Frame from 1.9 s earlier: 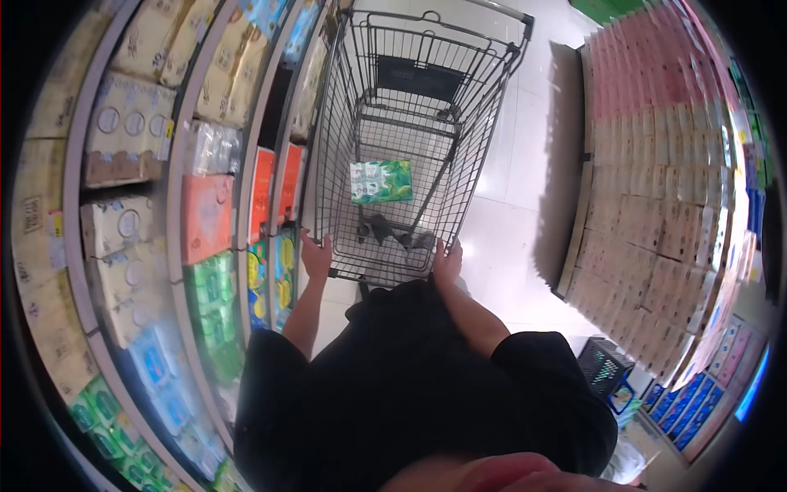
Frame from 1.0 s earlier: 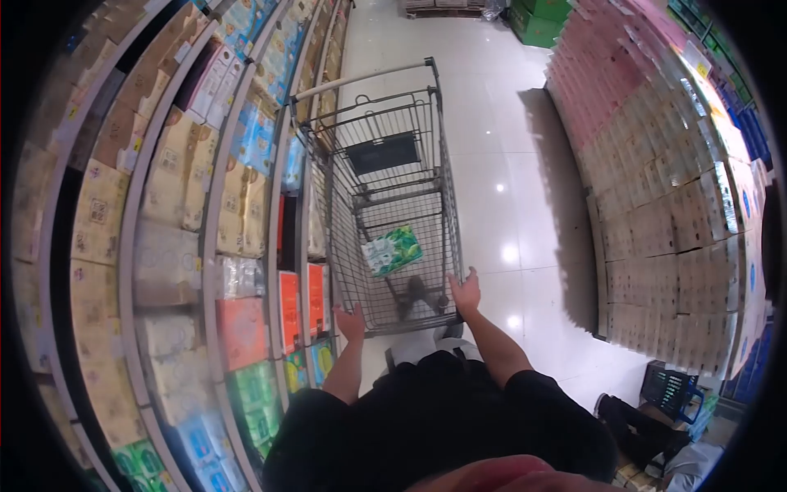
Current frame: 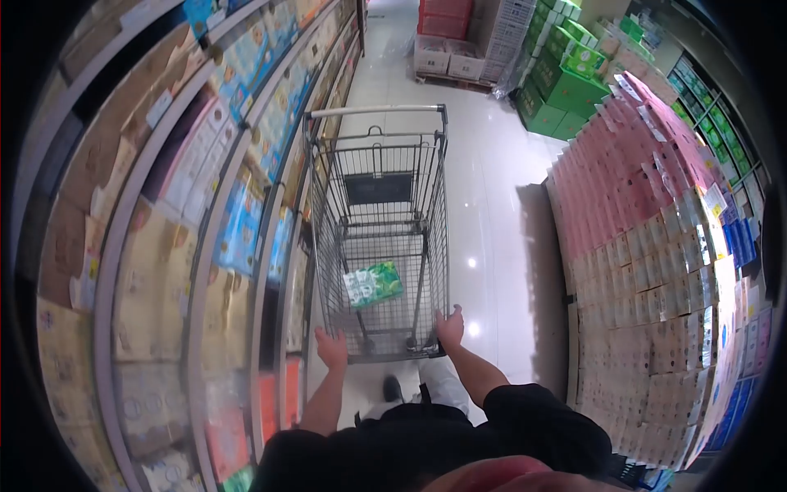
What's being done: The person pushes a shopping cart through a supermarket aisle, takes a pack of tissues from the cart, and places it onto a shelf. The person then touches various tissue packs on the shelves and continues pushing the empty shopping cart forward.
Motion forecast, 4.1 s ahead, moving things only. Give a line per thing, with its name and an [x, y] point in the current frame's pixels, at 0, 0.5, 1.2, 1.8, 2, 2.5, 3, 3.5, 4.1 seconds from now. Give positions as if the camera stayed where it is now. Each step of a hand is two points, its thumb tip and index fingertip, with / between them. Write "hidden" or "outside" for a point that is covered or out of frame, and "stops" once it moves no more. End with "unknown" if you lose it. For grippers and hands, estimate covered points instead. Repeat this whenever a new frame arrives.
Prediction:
metal wire shopping cart: [379, 244] [384, 182] [385, 131] [386, 93] [386, 87] [388, 85] [388, 86] [382, 99] [405, 48]
green and white leaf-print tissue pack: [373, 284] [382, 218] [381, 154] [379, 112] [378, 106] [383, 103] [384, 103] [381, 116] hidden
left hand: [339, 331]/[319, 327] [349, 266]/[332, 264] [350, 192]/[337, 190] [353, 141]/[337, 136] [356, 128]/[341, 115] [395, 131]/[385, 130] [381, 130]/[376, 131] [384, 141]/[376, 141] [414, 37]/[410, 37]
right hand: [438, 312]/[456, 305] [438, 243]/[456, 240] [429, 171]/[444, 169] [431, 127]/[447, 129] [468, 159]/[484, 167] [479, 189]/[483, 206] [480, 127]/[482, 139] [493, 133]/[494, 146] [483, 67]/[484, 73]

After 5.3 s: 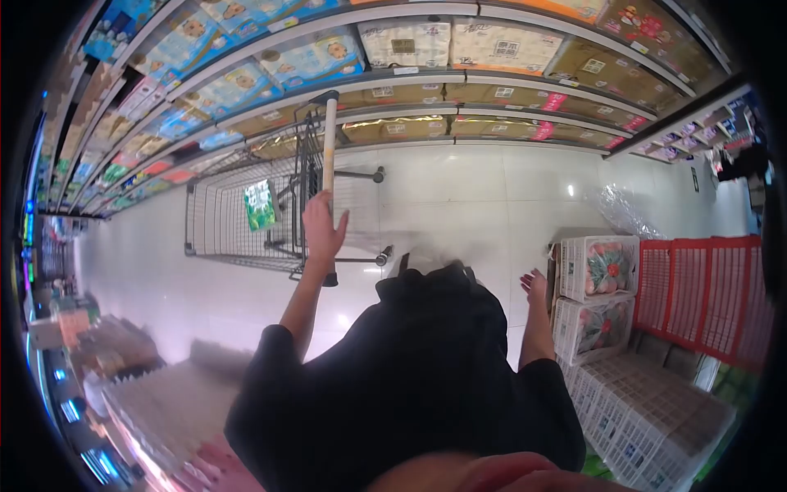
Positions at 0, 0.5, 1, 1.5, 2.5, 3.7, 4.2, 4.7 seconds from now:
metal wire shopping cart: [273, 199] [273, 207] [253, 196] [237, 197] [243, 169] [187, 205] [180, 207] [169, 200]
green and white leaf-print tissue pack: [258, 205] [253, 198] [229, 196] [224, 198] [227, 168] [176, 205] [170, 205] [159, 195]
left hand: [345, 211]/[329, 192] [277, 233]/[277, 235] [279, 232]/[279, 233] [275, 224]/[273, 233] [251, 205]/[256, 209] [186, 241]/[189, 247] [183, 254]/[184, 260] [174, 242]/[170, 251]
right hand: [532, 267]/[529, 269] [453, 234]/[458, 228] [357, 100]/[358, 97] [265, 154]/[271, 149] [247, 141]/[258, 148] [200, 140]/[206, 141] [192, 135]/[196, 134] [179, 161]/[182, 152]

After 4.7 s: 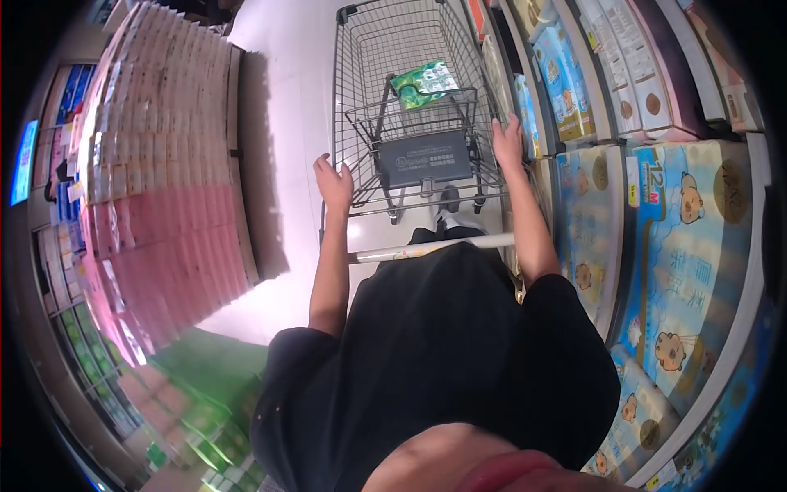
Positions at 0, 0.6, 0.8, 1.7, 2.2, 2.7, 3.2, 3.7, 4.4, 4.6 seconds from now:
metal wire shopping cart: [416, 117] [413, 62] [413, 48] outside outside outside outside outside outside outside
green and white leaf-print tissue pack: [424, 85] [424, 41] [423, 29] outside outside outside outside outside outside outside
left hand: [342, 163]/[326, 155] [335, 129]/[322, 122] [336, 116]/[324, 108] [311, 35]/[296, 32] [298, 12]/[286, 11] outside outside outside outside outside
right hand: [494, 120]/[512, 113] [481, 64]/[508, 58] [480, 52]/[507, 46] outside outside outside outside outside outside outside

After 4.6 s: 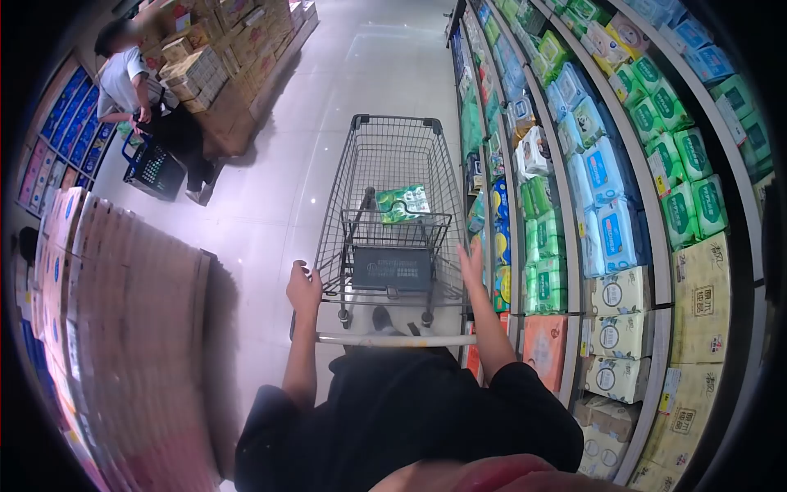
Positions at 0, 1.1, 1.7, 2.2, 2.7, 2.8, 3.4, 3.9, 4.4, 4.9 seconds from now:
metal wire shopping cart: [393, 221] [424, 120] [429, 97] [425, 85] [419, 66] [417, 65] [415, 60] [420, 57] [416, 62] [413, 57]
green and white leaf-print tissue pack: [403, 204] [438, 110] [441, 90] [432, 78] [424, 59] [423, 59] [421, 54] [424, 49] [421, 54] [418, 51]
left hand: [313, 269]/[304, 264] [361, 148]/[349, 142] [367, 120]/[356, 110] [382, 92]/[366, 89] [375, 64]/[360, 68] [374, 63]/[358, 66] [377, 59]/[357, 57] [374, 52]/[371, 65] [366, 64]/[362, 78] [364, 54]/[356, 72]
right hand: [458, 246]/[475, 237] [478, 138]/[488, 146] [474, 111]/[485, 118] [474, 101]/[489, 105] [465, 81]/[477, 86] [461, 78]/[475, 85] [456, 71]/[469, 73] [468, 59]/[466, 70] stops

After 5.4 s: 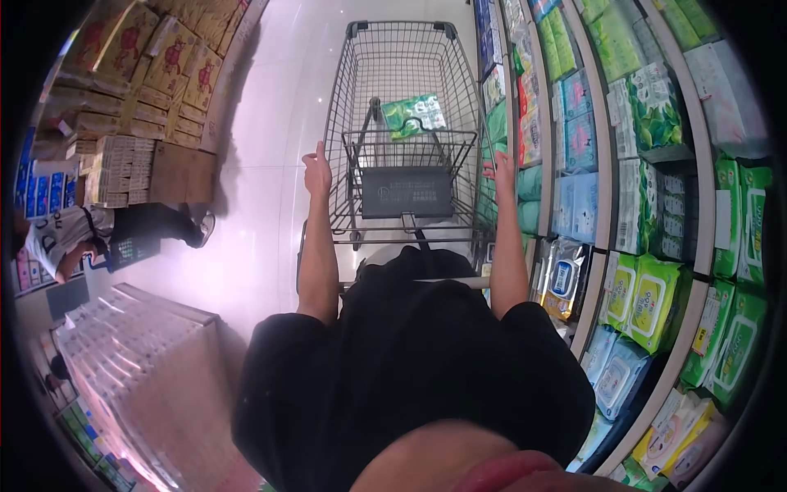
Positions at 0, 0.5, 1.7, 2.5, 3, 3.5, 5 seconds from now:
metal wire shopping cart: [403, 138] [418, 104] [430, 38] outside outside outside [426, 28]
green and white leaf-print tissue pack: [413, 117] [434, 78] [441, 11] outside outside outside outside
left hand: [320, 144]/[314, 159] [337, 107]/[326, 120] [359, 34]/[347, 44] outside outside outside [357, 58]/[372, 61]
right hand: [497, 150]/[494, 153] [511, 117]/[517, 116] [511, 96]/[522, 87] [504, 38]/[511, 37] outside outside [441, 53]/[461, 55]

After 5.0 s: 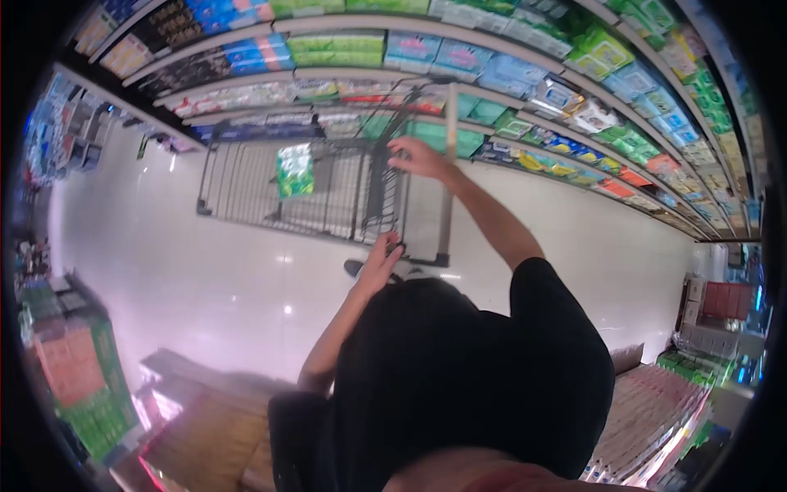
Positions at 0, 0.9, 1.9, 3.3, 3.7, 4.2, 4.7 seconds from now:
metal wire shopping cart: [326, 178] [400, 197] [487, 163] [529, 180] stops
green and white leaf-print tissue pack: [295, 171] [370, 171] [450, 159] [474, 179] [476, 177] [510, 174] [553, 125]
left hand: [400, 249]/[395, 235] [264, 189]/[249, 177] [370, 184]/[379, 172] [471, 159]/[470, 153] [481, 161]/[477, 156] [508, 153]/[506, 150] [531, 105]/[532, 94]
right hand: [392, 164]/[391, 144] [437, 240]/[449, 227] [474, 202]/[481, 204] [484, 201]/[478, 219] [487, 201]/[478, 212] [520, 199]/[516, 213] [567, 168]/[570, 176]

